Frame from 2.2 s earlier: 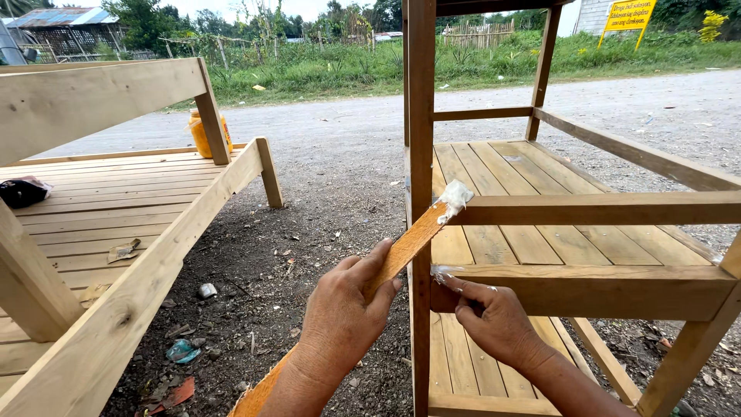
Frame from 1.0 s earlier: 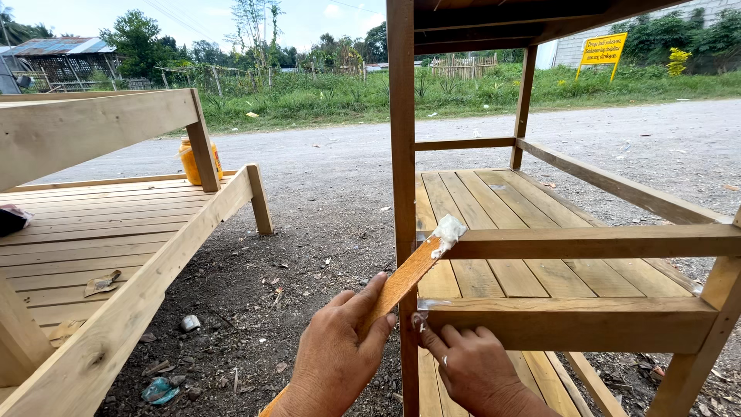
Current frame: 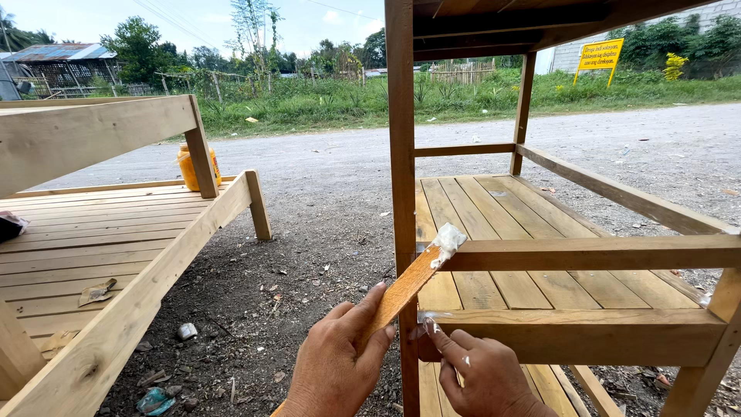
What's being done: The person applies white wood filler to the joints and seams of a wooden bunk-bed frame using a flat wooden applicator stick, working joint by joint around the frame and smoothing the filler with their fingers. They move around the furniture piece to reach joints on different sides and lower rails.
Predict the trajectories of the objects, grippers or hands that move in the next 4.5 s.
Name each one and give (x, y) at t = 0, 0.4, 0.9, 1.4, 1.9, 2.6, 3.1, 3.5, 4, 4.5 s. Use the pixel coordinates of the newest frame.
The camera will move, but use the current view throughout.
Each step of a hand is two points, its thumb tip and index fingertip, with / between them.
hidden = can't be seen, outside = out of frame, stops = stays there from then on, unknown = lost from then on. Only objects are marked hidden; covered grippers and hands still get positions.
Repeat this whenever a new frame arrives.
flat wooden applicator stick: (381, 312) (378, 312) (381, 310) (381, 312) (376, 331) (376, 328) stops
left hand: (387, 333)/(376, 286) (386, 328)/(375, 280) (389, 327)/(376, 280) (388, 331)/(377, 283) (386, 345)/(372, 303) (387, 345)/(373, 300) (387, 344)/(372, 301) (386, 344)/(372, 299) stops
right hand: (449, 366)/(430, 323) (438, 369)/(418, 333) (447, 383)/(423, 348) (442, 382)/(430, 355) (469, 333)/(456, 295) (451, 363)/(430, 338) (449, 383)/(426, 358) (447, 386)/(420, 357) (438, 389)/(430, 356) (439, 402)/(442, 358)

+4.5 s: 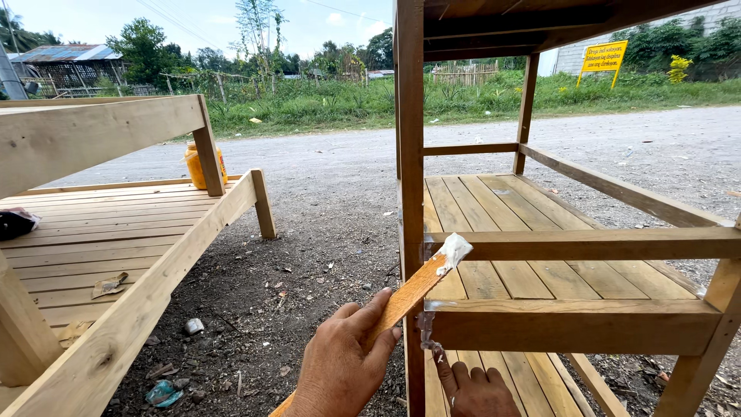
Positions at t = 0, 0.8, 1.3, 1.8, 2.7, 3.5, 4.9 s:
right hand: (442, 395)/(445, 353) (460, 368)/(424, 328) (460, 380)/(431, 349) (455, 380)/(429, 347) (434, 399)/(422, 361) (474, 343)/(481, 290) (454, 385)/(435, 345)

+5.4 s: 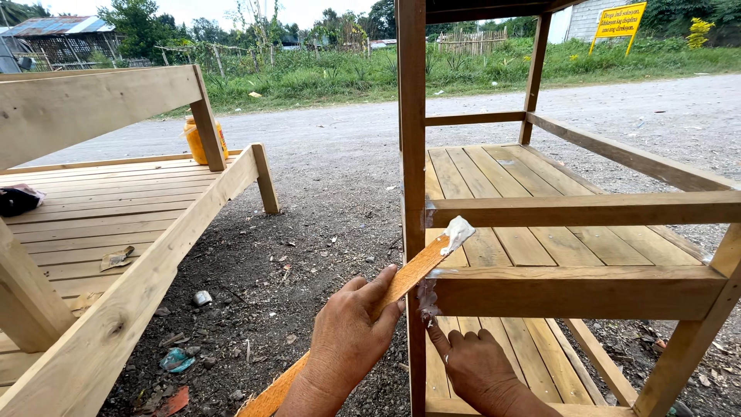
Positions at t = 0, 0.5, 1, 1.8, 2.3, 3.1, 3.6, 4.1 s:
right hand: (457, 360)/(434, 318) (464, 359)/(435, 319) (452, 360)/(441, 314) (452, 364)/(424, 324) (433, 354)/(431, 332) (463, 311)/(445, 303) (445, 363)/(443, 319) (445, 349)/(424, 300)

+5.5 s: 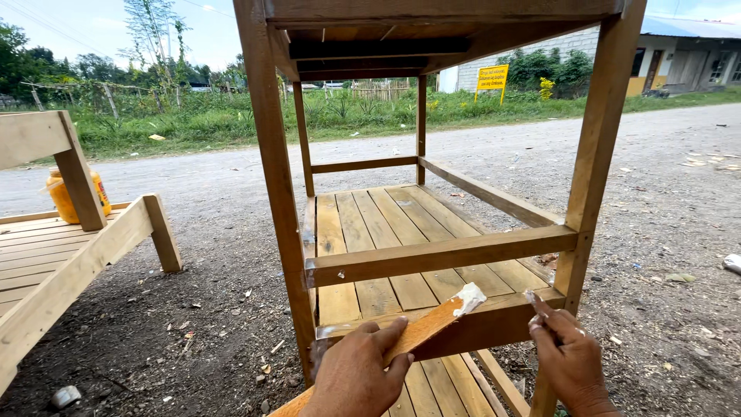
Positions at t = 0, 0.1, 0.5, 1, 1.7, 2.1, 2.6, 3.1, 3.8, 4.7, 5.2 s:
flat wooden applicator stick: (397, 344) (415, 342) (433, 338) (436, 340) (440, 342) (450, 340) (459, 349) (468, 341) (462, 341) (457, 345) (456, 344)
left hand: (408, 357)/(400, 318) (424, 356)/(415, 319) (444, 351)/(432, 314) (444, 354)/(436, 319) (447, 357)/(436, 324) (456, 355)/(444, 321) (467, 366)/(456, 329) (475, 354)/(464, 317) (471, 355)/(458, 319) (463, 359)/(452, 322) (461, 358)/(451, 322)
right hand: (536, 324)/(531, 318) (556, 318)/(552, 303) (568, 313)/(559, 298) (562, 323)/(548, 300) (568, 324)/(570, 306) (559, 319)/(555, 293) (572, 330)/(564, 311) (578, 340)/(571, 317) (556, 350)/(551, 319) (557, 350)/(565, 326) (553, 352)/(561, 313)

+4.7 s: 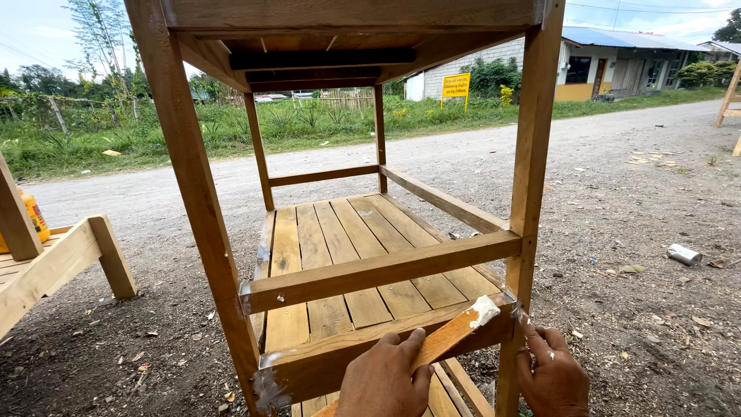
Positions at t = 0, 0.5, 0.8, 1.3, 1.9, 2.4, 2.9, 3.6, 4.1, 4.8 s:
flat wooden applicator stick: (420, 354) (418, 354) (418, 355) (429, 359) (434, 358) (428, 358) (428, 358) (423, 361) (433, 364) (434, 363)
left hand: (426, 369)/(415, 331) (423, 368)/(413, 332) (424, 368)/(413, 331) (436, 374)/(424, 337) (443, 374)/(428, 337) (437, 372)/(423, 335) (435, 374)/(422, 337) (430, 378)/(418, 338) (438, 383)/(426, 340) (441, 380)/(427, 340)
right hand: (520, 350)/(527, 325) (517, 352)/(522, 313) (513, 358)/(516, 327) (527, 349)/(527, 325) (534, 357)/(531, 331) (524, 367)/(521, 340) (517, 364)/(526, 328) (524, 371)/(521, 336) (530, 351)/(522, 328) (532, 369)/(522, 338)

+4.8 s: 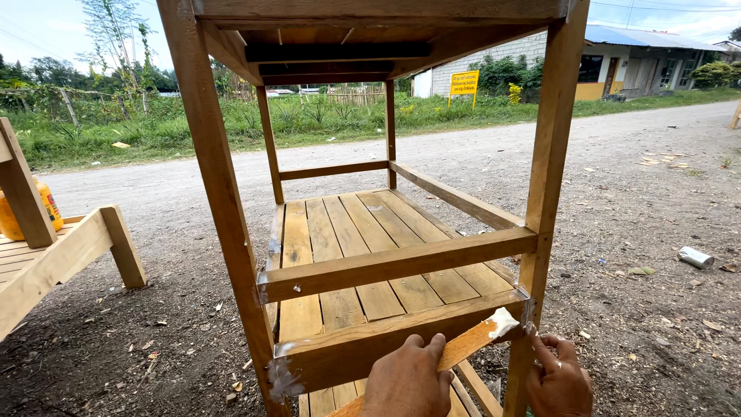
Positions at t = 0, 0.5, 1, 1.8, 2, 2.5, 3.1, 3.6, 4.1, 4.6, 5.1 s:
flat wooden applicator stick: (442, 359) (443, 360) (439, 361) (435, 361) (432, 359) (435, 359) (443, 350) (453, 336) (453, 333) (451, 336) (450, 338)
left hand: (450, 376)/(435, 336) (449, 378)/(434, 339) (445, 379)/(432, 338) (443, 377)/(429, 340) (438, 376)/(423, 338) (442, 375)/(428, 337) (451, 367)/(435, 330) (462, 354)/(445, 316) (462, 351)/(444, 317) (459, 355)/(441, 318) (459, 358)/(441, 321)
right hand: (539, 368)/(530, 337) (536, 372)/(527, 340) (533, 368)/(531, 344) (509, 377)/(528, 335) (507, 359)/(532, 321) (514, 358)/(536, 319) (523, 342)/(525, 316) (541, 324)/(533, 305) (546, 287)/(545, 258) (553, 283)/(547, 262) (549, 288)/(540, 266)

